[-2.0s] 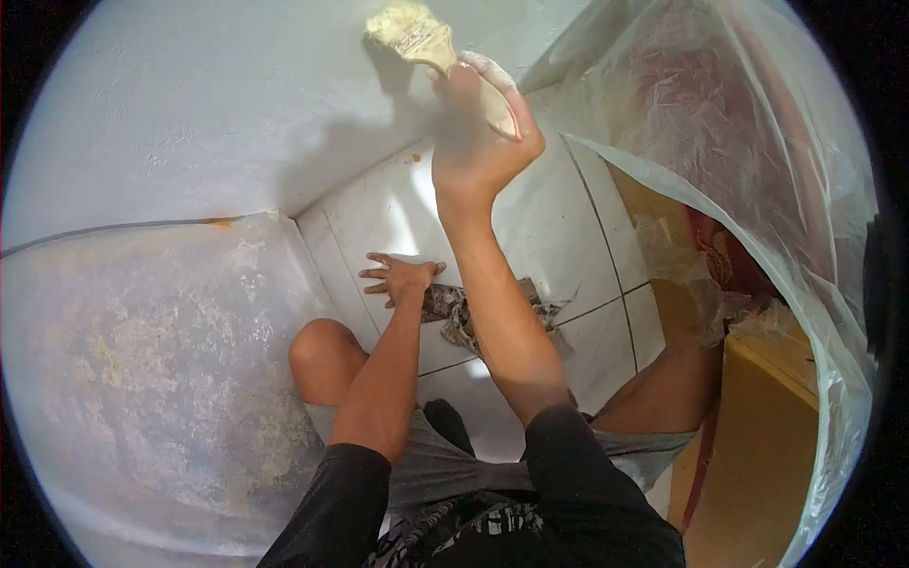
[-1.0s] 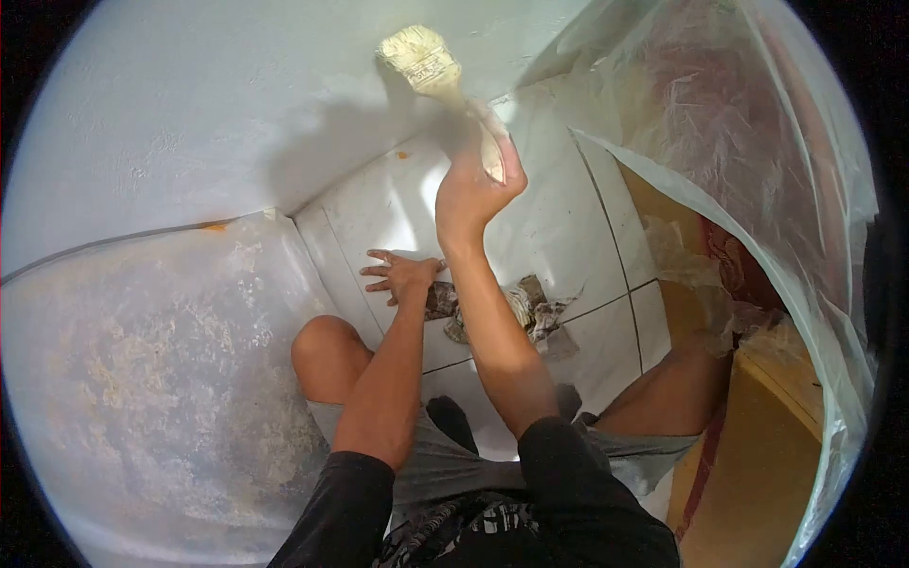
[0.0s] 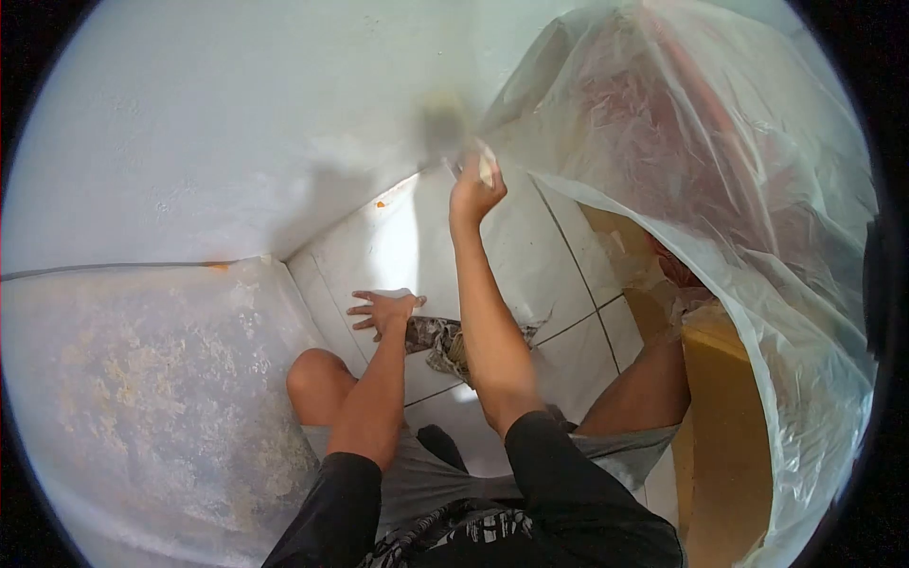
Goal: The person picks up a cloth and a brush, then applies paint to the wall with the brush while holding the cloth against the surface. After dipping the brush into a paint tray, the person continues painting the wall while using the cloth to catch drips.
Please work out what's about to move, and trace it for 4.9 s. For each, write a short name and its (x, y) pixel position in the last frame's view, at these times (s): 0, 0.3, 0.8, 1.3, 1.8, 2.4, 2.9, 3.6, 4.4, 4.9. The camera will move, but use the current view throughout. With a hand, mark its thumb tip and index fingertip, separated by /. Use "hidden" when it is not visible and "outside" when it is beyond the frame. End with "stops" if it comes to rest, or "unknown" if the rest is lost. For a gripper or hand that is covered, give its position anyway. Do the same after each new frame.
paint-covered wooden paintbrush: (460, 136) (447, 142) (832, 462) hidden hidden hidden hidden hidden (413, 243) (396, 240)
left hand: (424, 298)/(353, 299) (421, 300)/(353, 296) (420, 306)/(353, 299) (418, 305)/(349, 301) (417, 306)/(364, 293) (427, 314)/(388, 274) (428, 304)/(387, 270) (425, 311)/(385, 276) (412, 308)/(374, 305) (412, 309)/(374, 305)
right hand: (475, 145)/(477, 138) (459, 135)/(458, 133) unknown

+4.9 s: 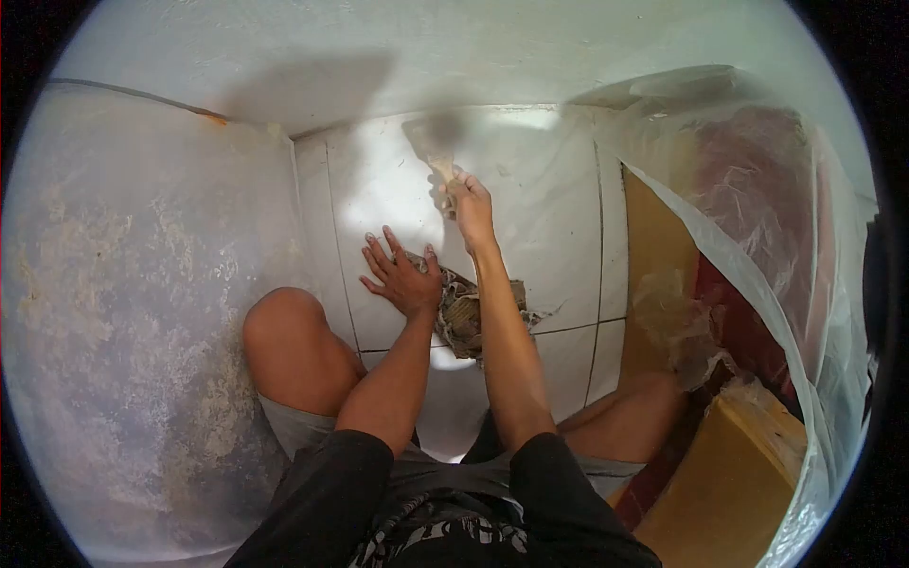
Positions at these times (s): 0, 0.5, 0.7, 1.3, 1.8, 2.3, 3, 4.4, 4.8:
paint-covered wooden paintbrush: (445, 168) (459, 147) (462, 122) (475, 138) (538, 188) (457, 144) (475, 74) (465, 63) (439, 118)
right hand: (453, 180)/(447, 168) (463, 154)/(466, 145) (470, 137)/(472, 125) (484, 157)/(474, 152) (540, 211)/(533, 197) (453, 143)/(448, 150) (484, 97)/(466, 112) (472, 94)/(454, 110) (437, 134)/(437, 135)

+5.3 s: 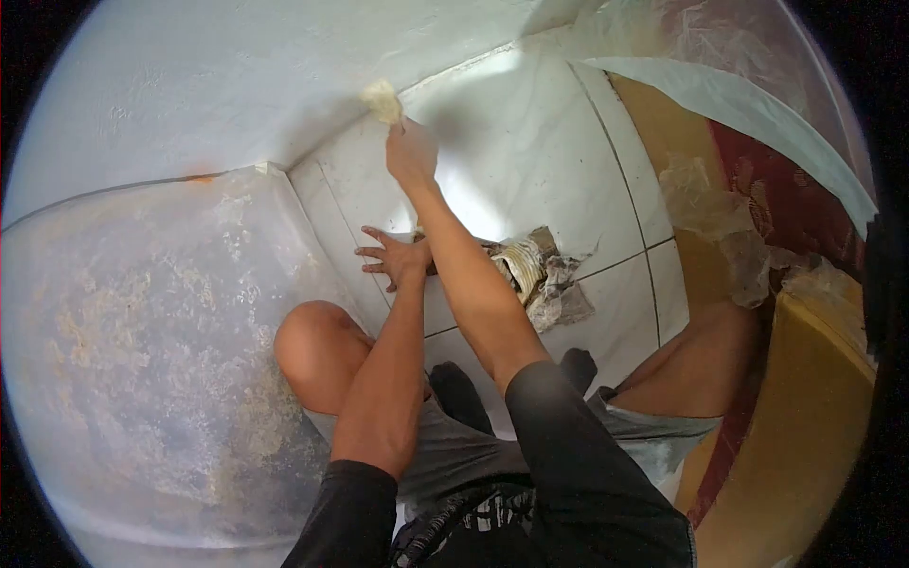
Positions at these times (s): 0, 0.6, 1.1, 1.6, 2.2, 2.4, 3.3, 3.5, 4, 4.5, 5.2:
paint-covered wooden paintbrush: (391, 115) (470, 87) (492, 67) (395, 130) (372, 80) (429, 130) (479, 85) (432, 105) (438, 95) (426, 44) (290, 70)
right hand: (397, 126)/(395, 128) (474, 103)/(473, 104) (486, 78)/(488, 79) (395, 140)/(394, 136) (384, 100)/(378, 108) (429, 129)/(427, 130) (472, 99)/(472, 100) (440, 113)/(436, 121) (449, 103)/(444, 116) (433, 69)/(426, 79) (323, 97)/(326, 101)

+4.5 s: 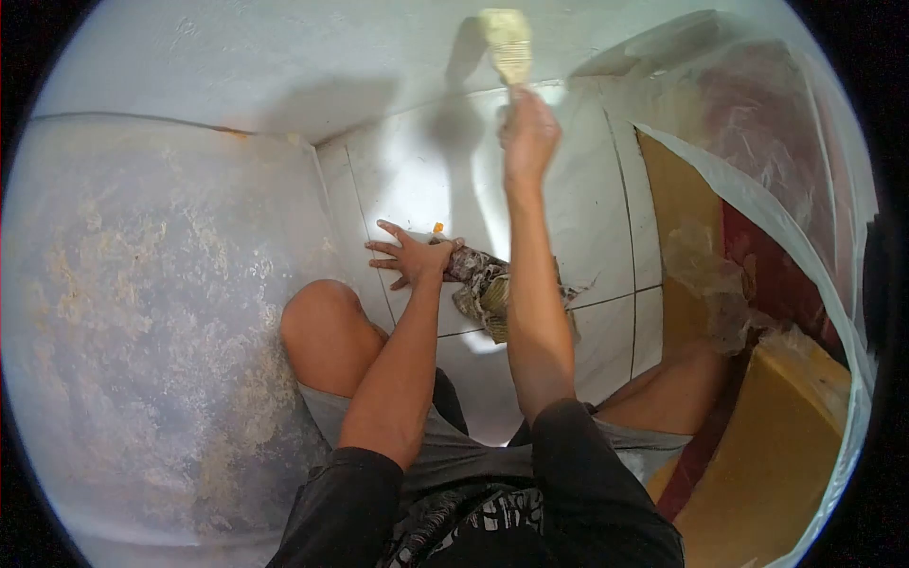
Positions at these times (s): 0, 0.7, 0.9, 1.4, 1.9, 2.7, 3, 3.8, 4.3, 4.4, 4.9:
paint-covered wooden paintbrush: (511, 68) (399, 52) (409, 115) (368, 80) (417, 114) (419, 131) (394, 104) (409, 90) (445, 122) (438, 121) (444, 116)
right hand: (512, 94)/(499, 100) (427, 92)/(419, 95) (416, 134)/(418, 136) (390, 114)/(384, 128) (419, 129)/(415, 138) (411, 152)/(413, 158) (402, 121)/(398, 123) (424, 111)/(414, 125) (445, 134)/(439, 142) (438, 131)/(432, 140) (447, 126)/(440, 134)

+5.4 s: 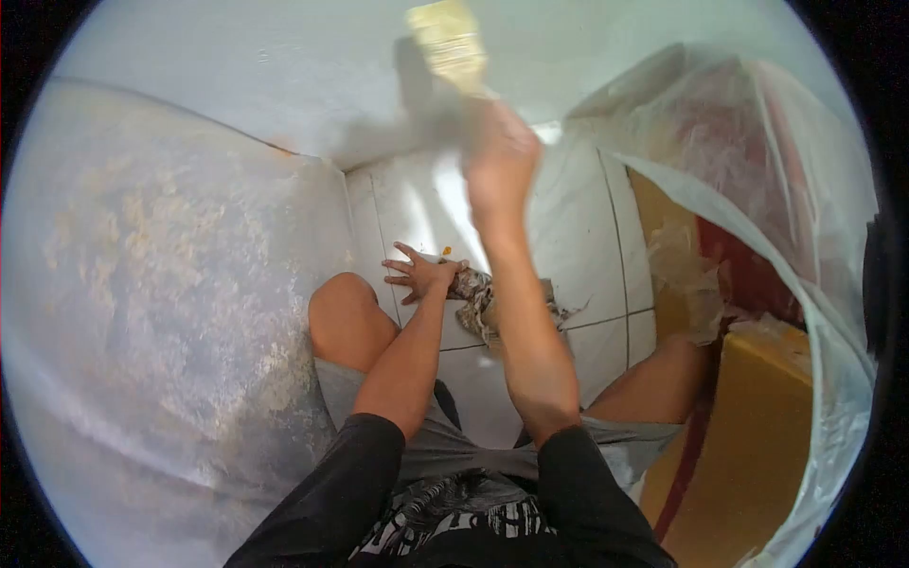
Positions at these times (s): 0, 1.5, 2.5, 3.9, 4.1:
left hand: (463, 263)/(394, 244) (467, 267)/(421, 242) (462, 265)/(423, 237) (438, 266)/(407, 248) (471, 255)/(420, 237)

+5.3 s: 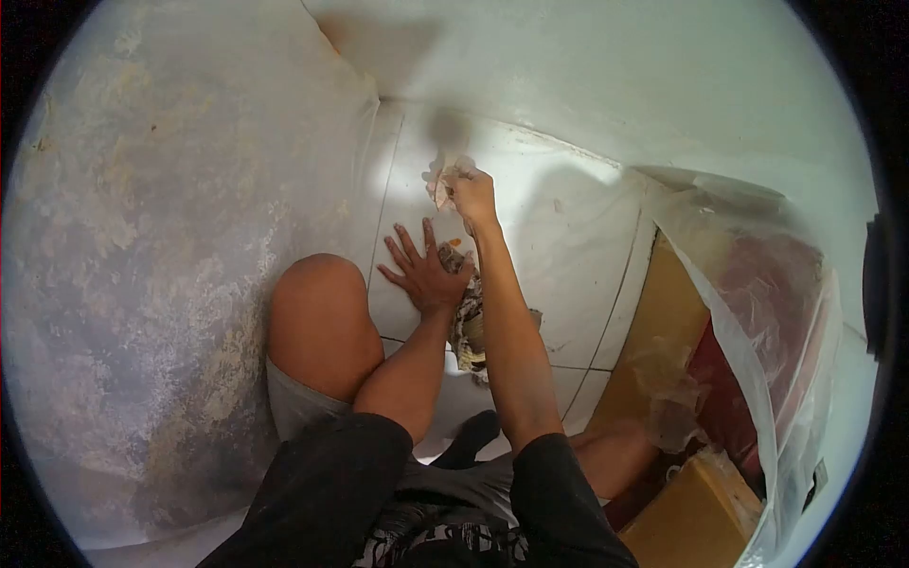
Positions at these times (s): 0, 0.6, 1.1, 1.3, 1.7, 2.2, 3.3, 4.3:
paint-covered wooden paintbrush: (449, 168) (478, 95) (459, 148) (482, 101) (459, 130) (495, 79) (450, 123) (449, 145)
right hand: (446, 176)/(440, 169) (459, 139)/(451, 122) (455, 160)/(448, 160) (481, 127)/(471, 108) (458, 158)/(455, 148) (472, 131)/(469, 107) (454, 136)/(447, 139) (442, 158)/(439, 156)

